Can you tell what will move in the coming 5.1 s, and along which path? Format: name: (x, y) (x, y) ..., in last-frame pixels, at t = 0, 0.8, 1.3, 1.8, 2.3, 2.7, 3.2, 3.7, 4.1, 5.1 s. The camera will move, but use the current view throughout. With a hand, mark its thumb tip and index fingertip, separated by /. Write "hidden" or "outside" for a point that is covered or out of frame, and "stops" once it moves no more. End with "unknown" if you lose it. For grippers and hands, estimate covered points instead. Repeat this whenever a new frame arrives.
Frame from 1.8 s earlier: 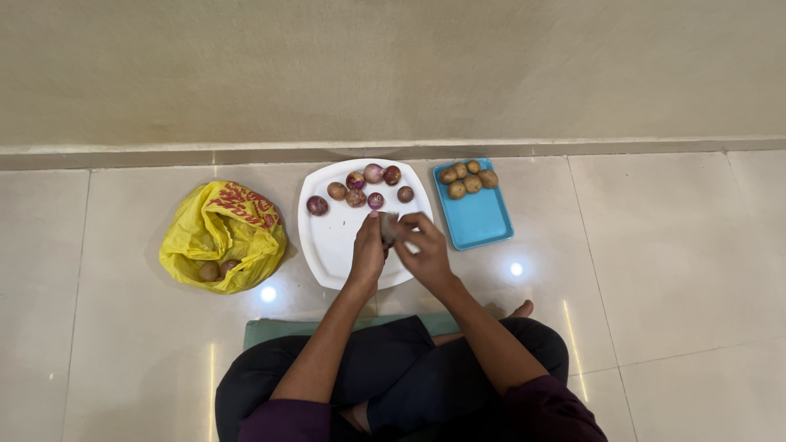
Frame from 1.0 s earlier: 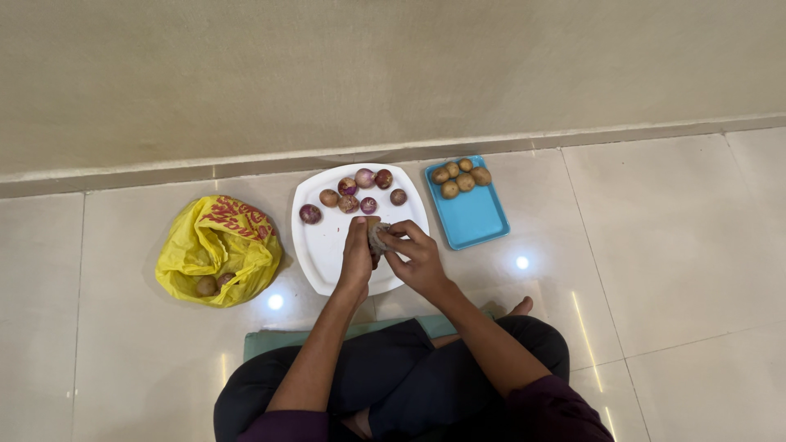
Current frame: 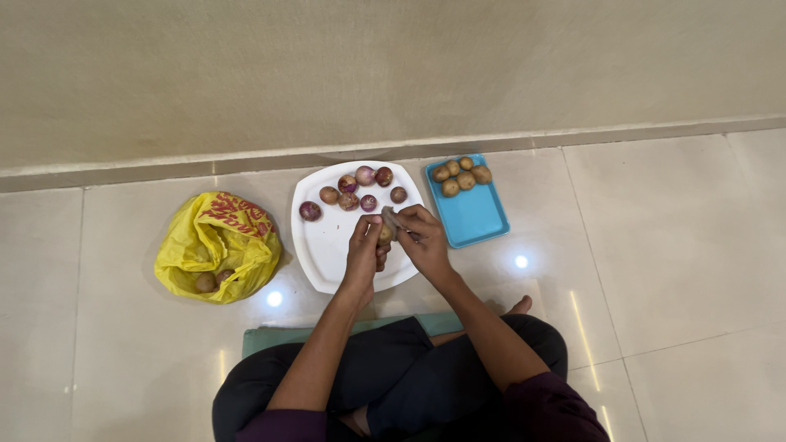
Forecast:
small grey cloth: (391, 222) (381, 240) (393, 223) (381, 243) (396, 223) (399, 223) (391, 232) stops
right hand: (398, 230)/(391, 216) (392, 251)/(383, 239) (400, 232)/(394, 217) (390, 253)/(382, 241) (401, 231)/(396, 216) (401, 230)/(397, 215) (395, 243)/(393, 227) (392, 246)/(385, 232) (394, 243)/(389, 230) (392, 246)/(391, 232)

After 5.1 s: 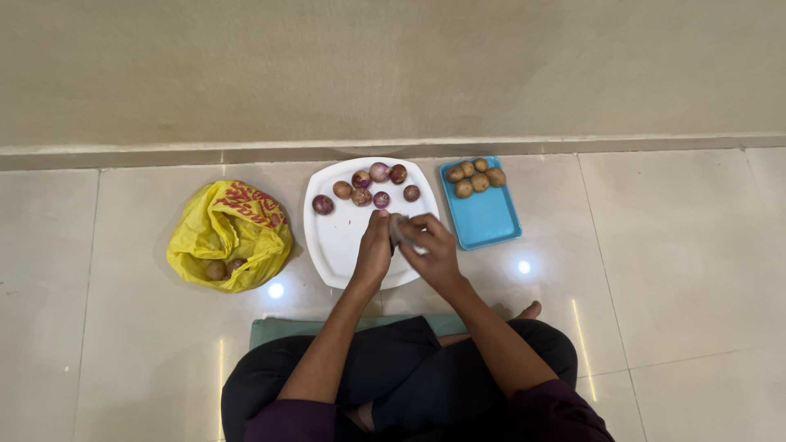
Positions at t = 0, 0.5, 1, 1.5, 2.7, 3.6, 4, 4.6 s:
brown potato: (395, 227) (393, 224) (431, 203) (461, 187) (460, 201) stops
brown potato: (216, 270) (216, 270) (216, 270) (216, 270) (216, 270) hidden hidden (385, 226)
small grey cloth: (399, 230) (397, 233) (511, 202) (519, 203) (452, 229) (438, 225) (429, 223) (396, 231)
left hand: (381, 212)/(397, 219) (380, 213)/(398, 222) (431, 216)/(426, 198) (456, 199)/(452, 176) (493, 434)/(500, 415) (230, 254)/(210, 251) (227, 265)/(213, 256) (386, 224)/(390, 215)
right hand: (401, 242)/(402, 228) (400, 245)/(397, 231) (518, 203)/(515, 189) (528, 203)/(525, 190) (455, 226)/(453, 210) (441, 226)/(435, 210) (435, 224)/(428, 208) (406, 240)/(398, 223)

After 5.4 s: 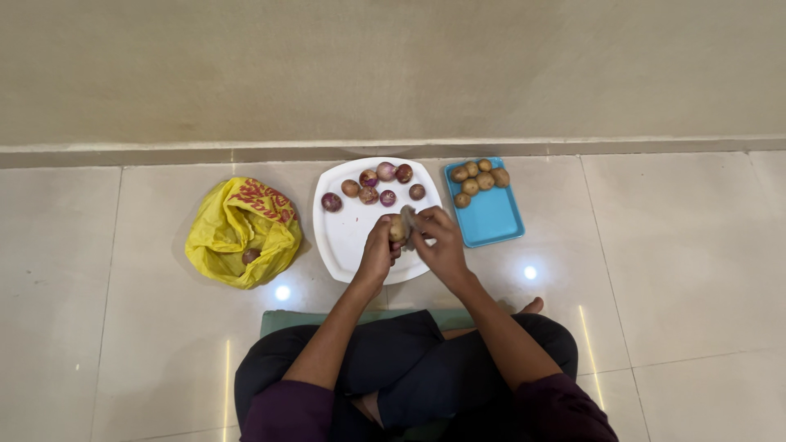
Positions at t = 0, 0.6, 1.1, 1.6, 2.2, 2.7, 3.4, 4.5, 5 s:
small grey cloth: (408, 223) (405, 226) (410, 224) (398, 237) (397, 242) (409, 225) (408, 227) (408, 230) (402, 232)

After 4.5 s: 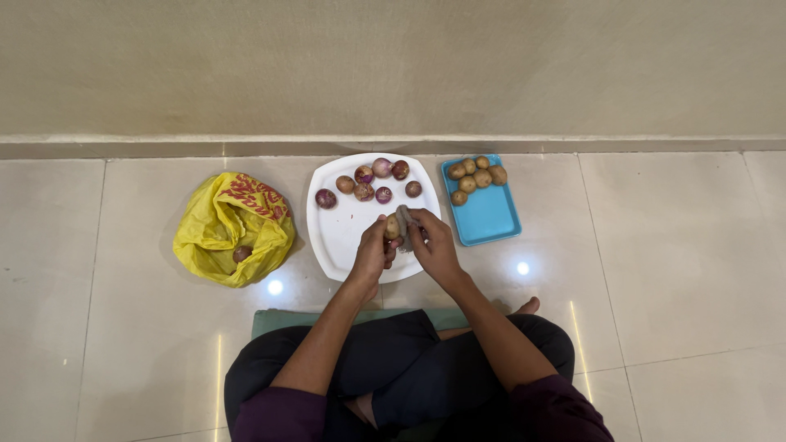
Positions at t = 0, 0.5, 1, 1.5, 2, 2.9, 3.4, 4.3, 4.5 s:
small grey cloth: (404, 226) (398, 228) (400, 236) (410, 225) (400, 233) (397, 246) (408, 227) (408, 222) (401, 233)
left hand: (382, 217)/(398, 234) (379, 218)/(393, 238) (380, 218)/(396, 224) (385, 219)/(405, 221) (385, 214)/(402, 233) (381, 212)/(397, 226) (384, 215)/(401, 222) stops
right hand: (412, 229)/(405, 217) (410, 231)/(400, 218) (408, 237)/(404, 219) (415, 227)/(406, 214) (409, 234)/(405, 217) (402, 243)/(400, 226) (411, 232)/(407, 216) stops

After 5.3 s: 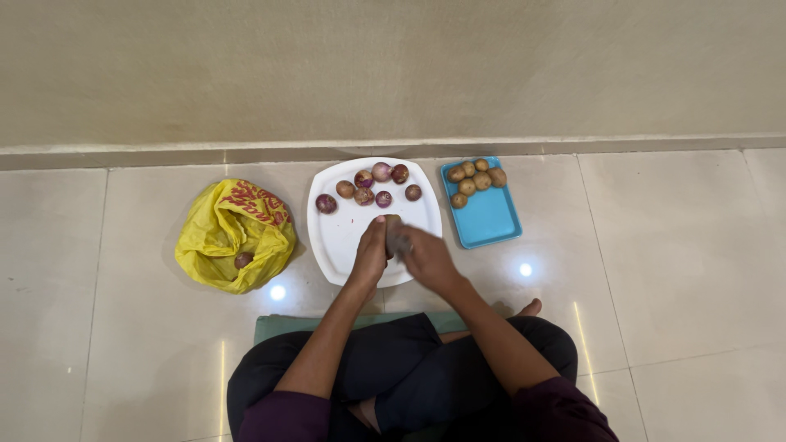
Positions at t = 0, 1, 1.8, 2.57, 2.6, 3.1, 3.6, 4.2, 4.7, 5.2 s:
small grey cloth: (398, 239) (398, 241) (399, 228) (397, 228) (400, 226) (391, 237) (396, 231) (390, 235) (397, 224) (400, 227)
right hand: (404, 248)/(396, 228) (407, 241)/(399, 227) (406, 230)/(399, 211) (400, 229)/(398, 214) (401, 226)/(399, 211) (400, 232)/(395, 219) (403, 235)/(397, 223) (400, 237)/(395, 221) (402, 232)/(397, 217) (402, 229)/(400, 215)

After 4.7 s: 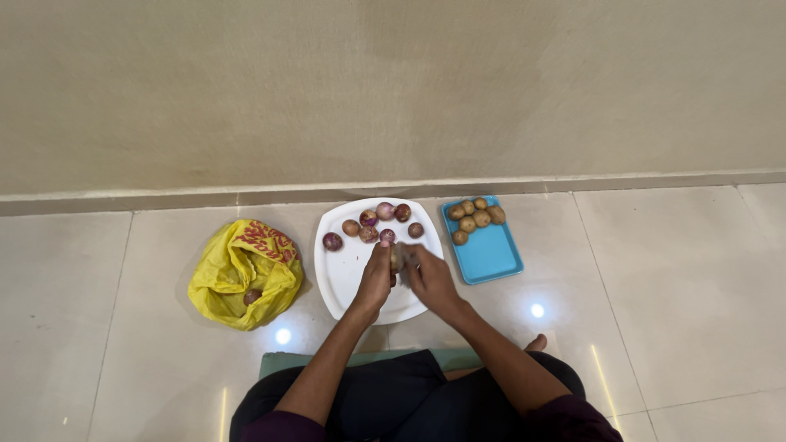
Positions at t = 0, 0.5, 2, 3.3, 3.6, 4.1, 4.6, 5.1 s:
left hand: (383, 242)/(400, 251) (385, 242)/(398, 259) (386, 244)/(403, 256) (384, 244)/(403, 245) (386, 244)/(393, 270) (384, 254)/(399, 255) (381, 253)/(397, 256) (384, 249)/(396, 270)

